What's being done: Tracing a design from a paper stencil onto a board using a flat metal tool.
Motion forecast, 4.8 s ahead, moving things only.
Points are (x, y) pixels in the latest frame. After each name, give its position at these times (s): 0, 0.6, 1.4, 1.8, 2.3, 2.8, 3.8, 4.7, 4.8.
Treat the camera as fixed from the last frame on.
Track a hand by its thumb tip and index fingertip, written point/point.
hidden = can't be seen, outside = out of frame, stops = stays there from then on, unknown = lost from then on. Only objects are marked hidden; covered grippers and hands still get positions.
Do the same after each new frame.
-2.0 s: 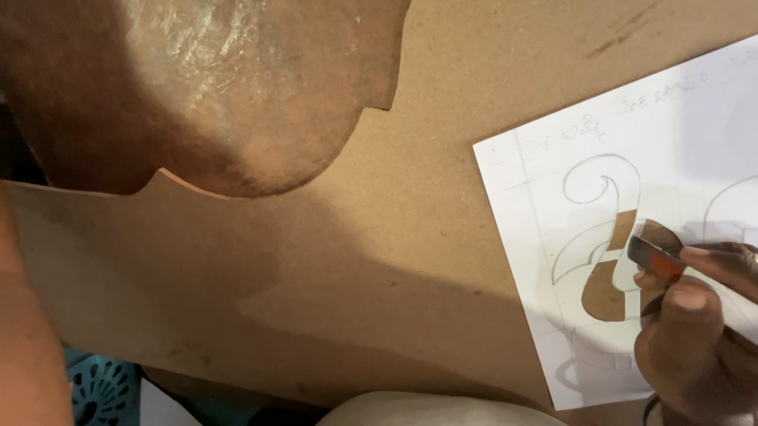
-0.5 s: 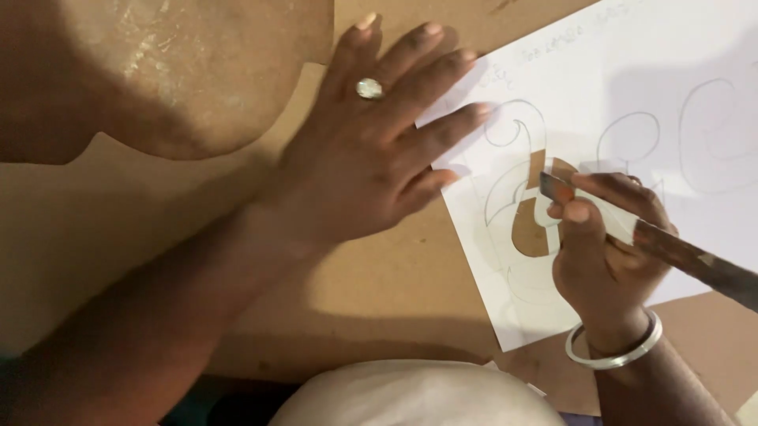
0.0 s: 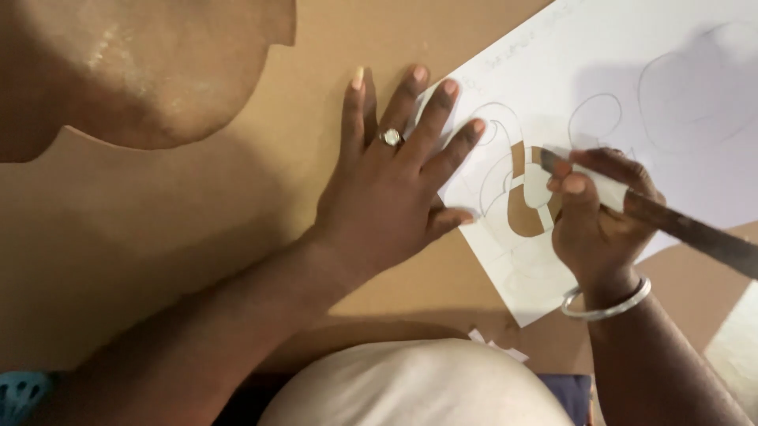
flat metal knife with taped grip: (654, 214) (700, 209) (664, 224) (637, 215) (635, 208) (639, 208) (656, 176) (668, 159) (671, 148)
white paper stencil sheet: (646, 118) (691, 130) outside stops
left hand: (473, 220)/(482, 123) (514, 235)/(509, 155) (521, 218)/(515, 145) (551, 139)/(558, 67) (559, 127)/(570, 49) (555, 128)/(564, 50) (558, 131)/(567, 48) stops
right hand: (574, 171)/(582, 160) (593, 186)/(586, 180) (580, 189)/(582, 178) (567, 184)/(566, 176) (569, 177)/(567, 168) (570, 177)/(568, 170) (578, 167)/(562, 199) (586, 156)/(571, 168) (588, 151)/(572, 164)

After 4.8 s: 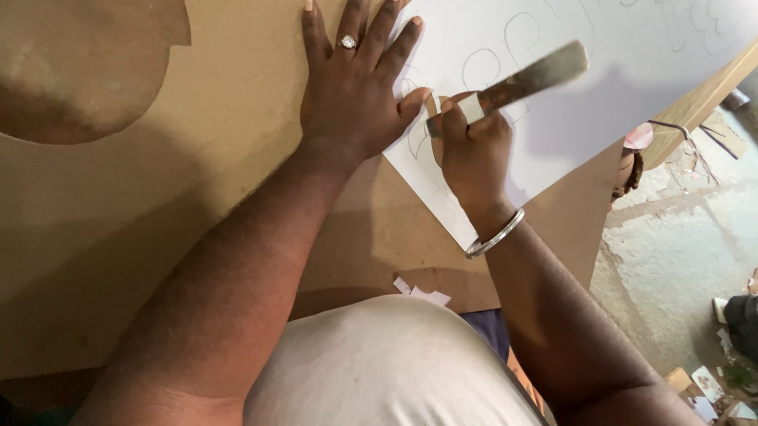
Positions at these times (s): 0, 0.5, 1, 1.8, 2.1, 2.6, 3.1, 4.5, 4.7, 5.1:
flat metal knife with taped grip: (508, 91) (499, 83) (495, 84) (483, 88) (482, 88) (475, 96) (503, 102) (496, 97) (494, 95) (490, 95)
left hand: (422, 89)/(414, 17) (423, 88)/(412, 16) (424, 88)/(410, 15) (422, 89)/(408, 15) (422, 89)/(409, 15) (422, 88)/(410, 16) (416, 78)/(410, 19) stops
right hand: (449, 104)/(443, 118) (441, 105)/(439, 114) (437, 108)/(436, 119) (433, 117)/(432, 118) (431, 120)/(444, 137) (429, 127)/(433, 126) (441, 104)/(428, 113) (438, 104)/(422, 131) (434, 104)/(420, 129) (431, 106)/(418, 135)

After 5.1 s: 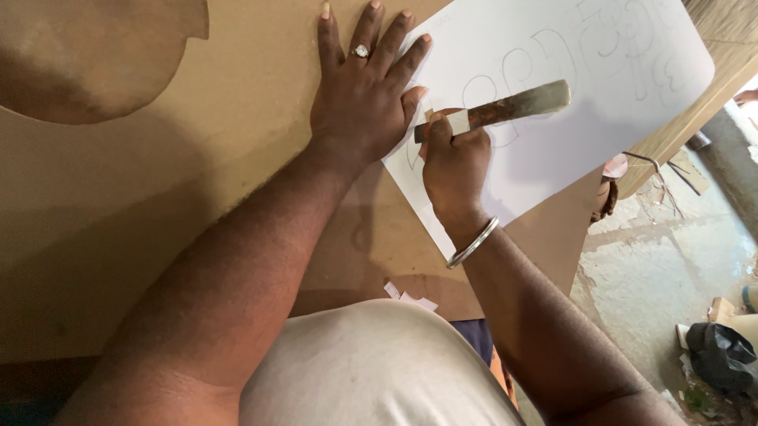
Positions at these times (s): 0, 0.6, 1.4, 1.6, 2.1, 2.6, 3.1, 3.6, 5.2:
flat metal knife with taped grip: (494, 112) (486, 112) (473, 113) (472, 114) (465, 122) (458, 128) (506, 142) (506, 152) hidden
white paper stencil sheet: (554, 96) (554, 96) (554, 96) (554, 96) (554, 96) (554, 96) (554, 96) (554, 96) (534, 143)
left hand: (423, 90)/(424, 36) (422, 87)/(421, 34) (423, 87)/(423, 34) (423, 86)/(423, 33) (423, 87)/(424, 33) (420, 86)/(421, 33) (421, 85)/(423, 30) (419, 85)/(421, 30) (407, 150)/(410, 99)
right hand: (439, 119)/(424, 145) (431, 123)/(424, 154) (421, 134)/(426, 159) (421, 138)/(430, 162) (419, 151)/(435, 166) (423, 160)/(421, 154) (444, 147)/(438, 151) (446, 145)/(442, 146) unknown

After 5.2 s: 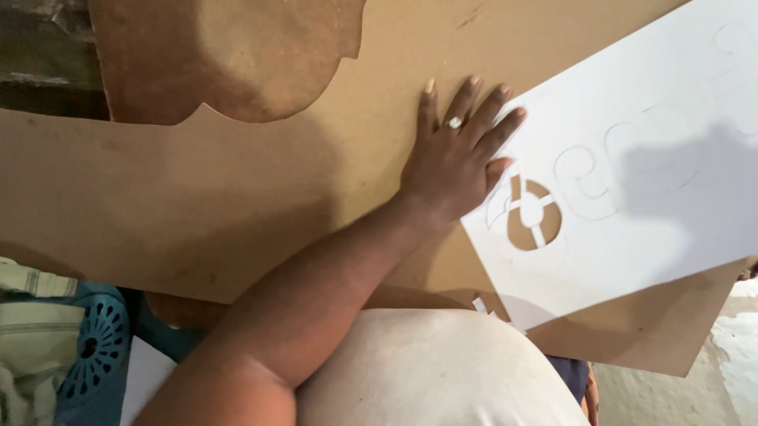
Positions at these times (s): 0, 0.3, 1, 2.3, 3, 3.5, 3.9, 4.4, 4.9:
flat metal knife with taped grip: hidden hidden hidden (617, 159) (615, 147) (612, 145) (607, 147) (599, 148) (592, 155)
white paper stencil sheet: (657, 172) (641, 190) (614, 106) (585, 56) stops
left hand: (509, 161)/(522, 110) (489, 195)/(497, 145) (509, 212)/(527, 159) (515, 160)/(522, 105) stops

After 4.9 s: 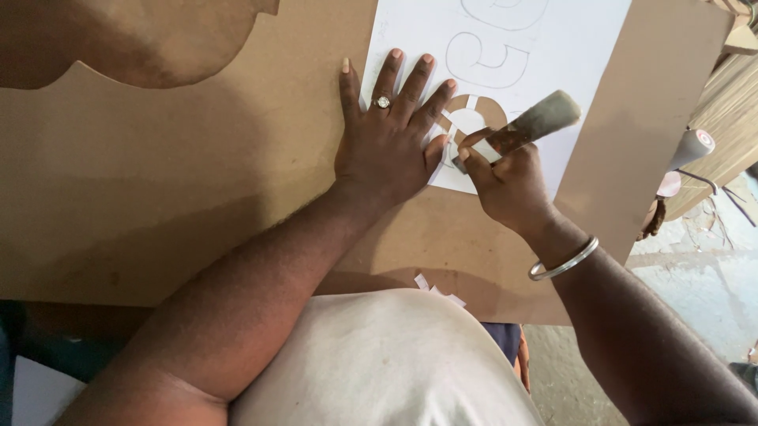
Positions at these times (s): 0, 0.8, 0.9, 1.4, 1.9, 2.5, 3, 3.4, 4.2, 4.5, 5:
flat metal knife with taped grip: (516, 134) (530, 140) (539, 141) (549, 146) (559, 154) (564, 156) (565, 156) (566, 154) (569, 158) stops
small curved paper cutout: hidden hidden hidden (454, 154) (459, 157) (458, 158) (459, 161) (453, 155) (457, 162) (453, 174) (418, 281)
left hand: (445, 141)/(447, 82) (447, 145)/(448, 86) (451, 149)/(452, 92) (453, 170)/(454, 118) (446, 153)/(453, 136) (446, 148)/(449, 131) (446, 149)/(454, 137) (442, 143)/(445, 121) (436, 162)/(441, 152) (439, 184)/(436, 171) (441, 188)/(435, 146)
right hand: (464, 151)/(469, 157) (472, 162)/(472, 160) (475, 162)/(473, 158) (481, 154)/(480, 150) (493, 152)/(494, 148) (499, 151)/(500, 149) (499, 152)/(500, 148) (500, 153)/(500, 148) (505, 156)/(504, 150) stops

